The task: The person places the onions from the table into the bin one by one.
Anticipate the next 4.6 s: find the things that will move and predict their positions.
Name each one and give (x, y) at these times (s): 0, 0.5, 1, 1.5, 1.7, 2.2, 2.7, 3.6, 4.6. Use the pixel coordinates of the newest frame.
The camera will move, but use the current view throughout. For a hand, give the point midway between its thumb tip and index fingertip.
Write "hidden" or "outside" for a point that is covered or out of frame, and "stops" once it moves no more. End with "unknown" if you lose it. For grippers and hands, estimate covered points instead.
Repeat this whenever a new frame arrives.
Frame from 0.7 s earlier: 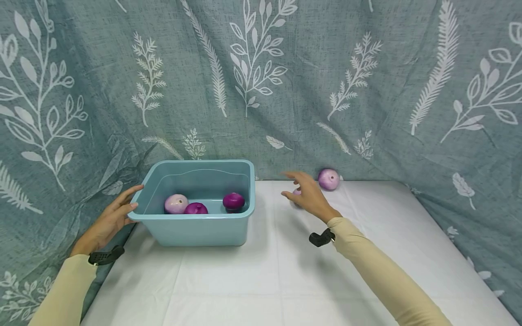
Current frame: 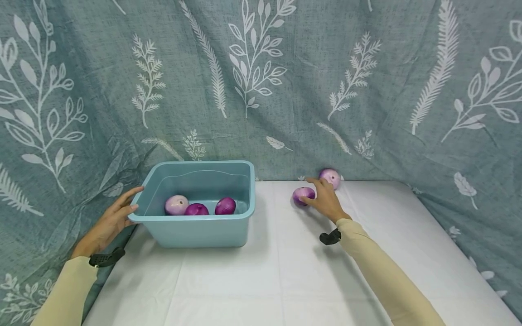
purple and white onion: (303, 196) (305, 195) (307, 195) (306, 193) (304, 191) (294, 185) (279, 180) (255, 179) (217, 210)
right hand: (308, 188) (309, 192) (310, 193) (310, 191) (308, 189) (298, 185) (284, 180) (262, 181) (256, 191)

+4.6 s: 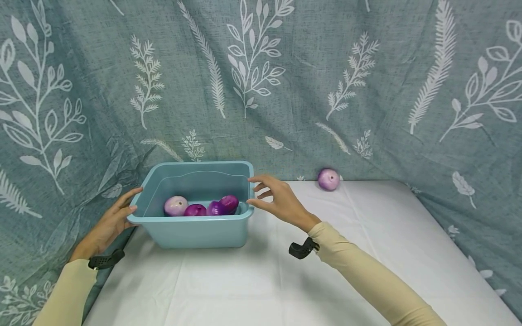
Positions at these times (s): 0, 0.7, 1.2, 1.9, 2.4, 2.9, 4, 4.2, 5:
pale lilac onion: (329, 179) (329, 179) (329, 179) (326, 179) (327, 178) (327, 179) (324, 178) (322, 178) (309, 178)
right hand: (255, 191) (293, 183) (312, 182) (328, 178) (330, 178) (331, 178) (327, 178) (326, 178) (312, 178)

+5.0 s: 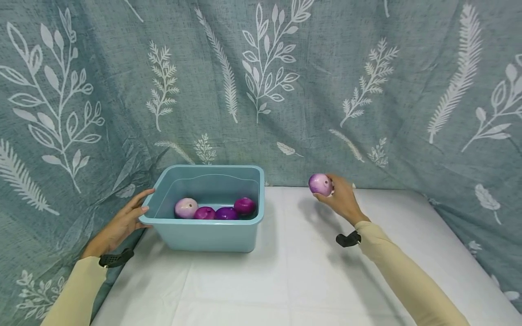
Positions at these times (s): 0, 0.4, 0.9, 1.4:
pale lilac onion: (321, 185) (307, 183) (286, 181) (271, 183)
right hand: (323, 185) (310, 183) (293, 182) (278, 183)

